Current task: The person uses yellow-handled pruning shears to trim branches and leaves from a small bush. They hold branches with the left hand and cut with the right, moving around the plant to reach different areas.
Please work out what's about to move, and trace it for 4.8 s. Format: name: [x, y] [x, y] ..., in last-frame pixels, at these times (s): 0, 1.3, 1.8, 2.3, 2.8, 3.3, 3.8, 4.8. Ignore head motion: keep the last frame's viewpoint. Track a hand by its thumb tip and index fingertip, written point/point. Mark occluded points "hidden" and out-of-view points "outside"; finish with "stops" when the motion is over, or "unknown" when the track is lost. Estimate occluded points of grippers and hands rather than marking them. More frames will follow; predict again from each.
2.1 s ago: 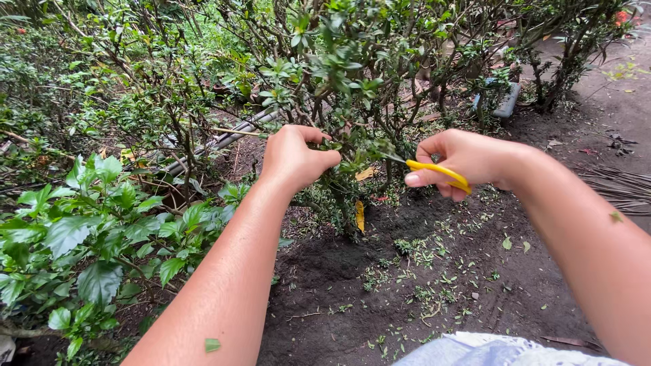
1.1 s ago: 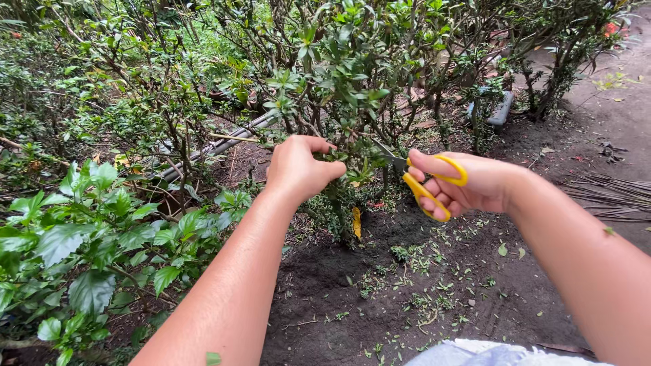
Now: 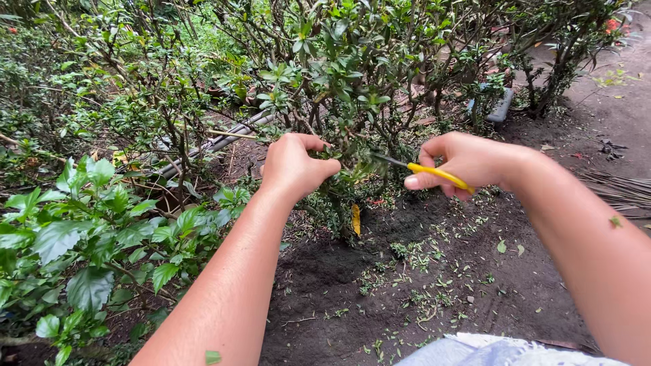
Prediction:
yellow-handled scissors: [419, 169] [428, 171] [428, 176] [428, 178] [442, 161] [459, 157] [442, 154] [450, 159]
left hand: [334, 168]/[320, 149] [333, 164]/[320, 146] [330, 162]/[316, 145] [335, 160]/[322, 144] [331, 133]/[328, 133] [324, 134]/[333, 125] [335, 126]/[344, 117] [338, 125]/[347, 116]
right hand: [408, 181]/[440, 178] [420, 184]/[440, 184] [415, 190]/[436, 188] [423, 194]/[443, 190] [428, 183]/[466, 170] [442, 187]/[479, 168] [441, 186]/[472, 164] [442, 189]/[481, 158]

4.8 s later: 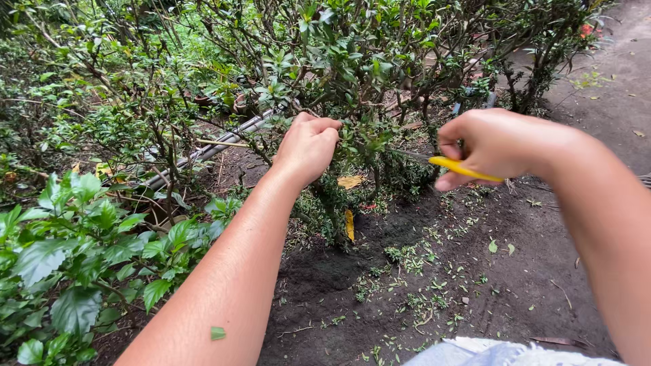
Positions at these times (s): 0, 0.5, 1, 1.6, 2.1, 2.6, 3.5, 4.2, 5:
yellow-handled scissors: [439, 162] [424, 144] [431, 152] [419, 172] [413, 168] [401, 177] [417, 169] [423, 165] [417, 157]
left hand: [330, 132]/[338, 124] [333, 130]/[340, 122] [332, 128]/[341, 120] [336, 127]/[344, 121] [332, 127]/[340, 119] [333, 136]/[343, 119] [319, 137]/[334, 91] stops
right hand: [433, 191]/[468, 160] [435, 183]/[450, 137] [421, 194]/[450, 150] [407, 199]/[437, 179] [407, 194]/[433, 173] [395, 192]/[407, 190] [414, 191]/[431, 180] [418, 185]/[430, 181] [404, 172]/[423, 178]

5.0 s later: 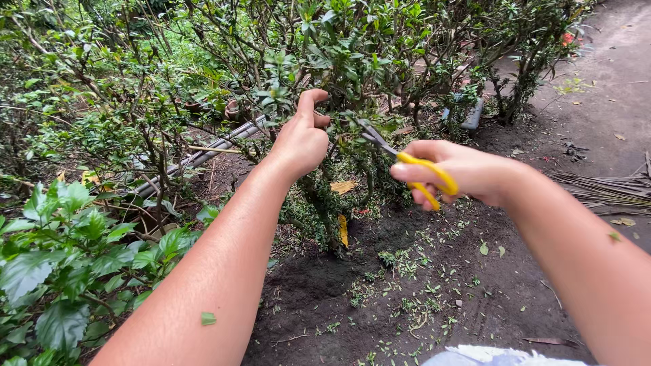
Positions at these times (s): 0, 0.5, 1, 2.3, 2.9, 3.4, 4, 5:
yellow-handled scissors: [406, 162] [403, 169] [418, 162] [378, 162] [401, 162] [402, 171] [404, 159] [418, 148]
left hand: [310, 141]/[322, 94] [316, 147]/[323, 101] [313, 141]/[317, 96] [316, 151]/[328, 107] [314, 146]/[325, 103] [321, 147]/[331, 105] [317, 146]/[328, 109] [324, 152]/[334, 118]
right hand: [393, 176]/[412, 182] [387, 188]/[418, 177] [397, 178]/[422, 172] [371, 196]/[402, 156] [387, 198]/[425, 160] [389, 201]/[425, 173] [384, 159]/[405, 178] [407, 180]/[442, 142]

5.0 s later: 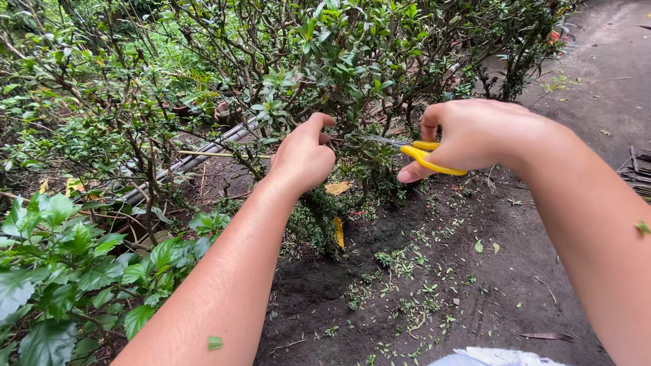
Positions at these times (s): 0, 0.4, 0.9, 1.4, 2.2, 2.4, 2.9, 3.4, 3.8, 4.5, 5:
yellow-handled scissors: [412, 149] [403, 151] [409, 162] [401, 167] [426, 165] [405, 159] [407, 160] [434, 149] [432, 144] [435, 147] [427, 151]
left hand: [318, 156]/[327, 121] [315, 154]/[324, 112] [319, 155]/[330, 118] [319, 157]/[329, 117] [310, 152]/[325, 117] [311, 153]/[326, 119] [313, 154]/[330, 121] [316, 162]/[333, 131] [316, 162]/[333, 132] [320, 167]/[338, 136] [321, 168]/[338, 138]
right hand: [402, 182]/[435, 143] [398, 194]/[420, 154] [396, 199]/[420, 169] [385, 201]/[410, 179] [413, 199]/[430, 176] [399, 195]/[418, 162] [402, 196]/[418, 162] [415, 183]/[435, 162] [415, 173]/[434, 156] [421, 179]/[440, 159] [410, 178]/[429, 167]

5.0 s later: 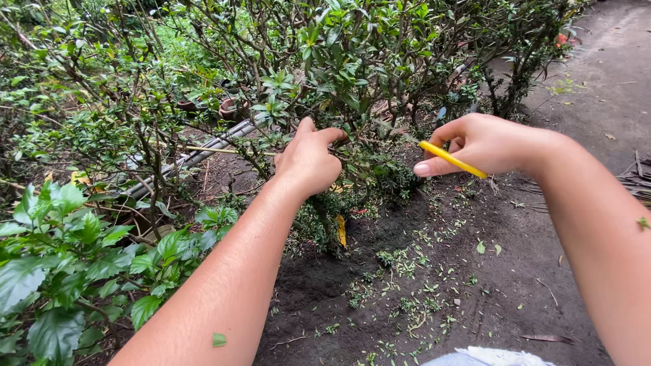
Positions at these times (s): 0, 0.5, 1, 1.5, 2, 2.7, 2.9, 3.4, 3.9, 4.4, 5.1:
yellow-handled scissors: [431, 148] [419, 160] [419, 150] [406, 144] [420, 142] [420, 142] [430, 128] [463, 114] [474, 127] [474, 115] [463, 132]
left hand: [325, 165]/[342, 135] [326, 167]/[344, 137] [327, 170]/[348, 142] [325, 173]/[345, 144] [326, 165]/[338, 130] [287, 92]/[284, 52] [248, 22]/outside [365, 62]/[317, 33] [365, 47]/[338, 21] [367, 132]/[347, 93] [372, 177]/[373, 123]
right hand: [414, 175]/[434, 164] [407, 180]/[427, 177] [409, 179]/[424, 157] [402, 179]/[413, 149] [410, 170]/[433, 160] [407, 171]/[426, 157] [413, 158]/[451, 144] [442, 138]/[469, 139] [467, 156]/[486, 153] [473, 139]/[481, 121] [458, 154]/[454, 146]

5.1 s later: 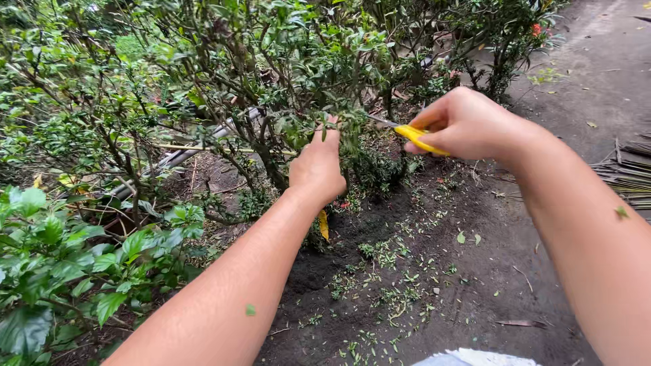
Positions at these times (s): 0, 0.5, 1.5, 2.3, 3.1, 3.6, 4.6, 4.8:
yellow-handled scissors: [407, 131] [410, 153] [377, 153] [387, 128] [159, 217] outside outside outside
left hand: [331, 175]/[331, 123] [332, 182]/[333, 126] [331, 185]/[335, 117] [317, 179]/[311, 120] [115, 347]/[67, 306] outside outside outside
right hand: [400, 153]/[402, 145] [404, 177]/[413, 162] [378, 174]/[385, 159] [382, 155]/[388, 139] [164, 250]/[185, 211] outside outside outside

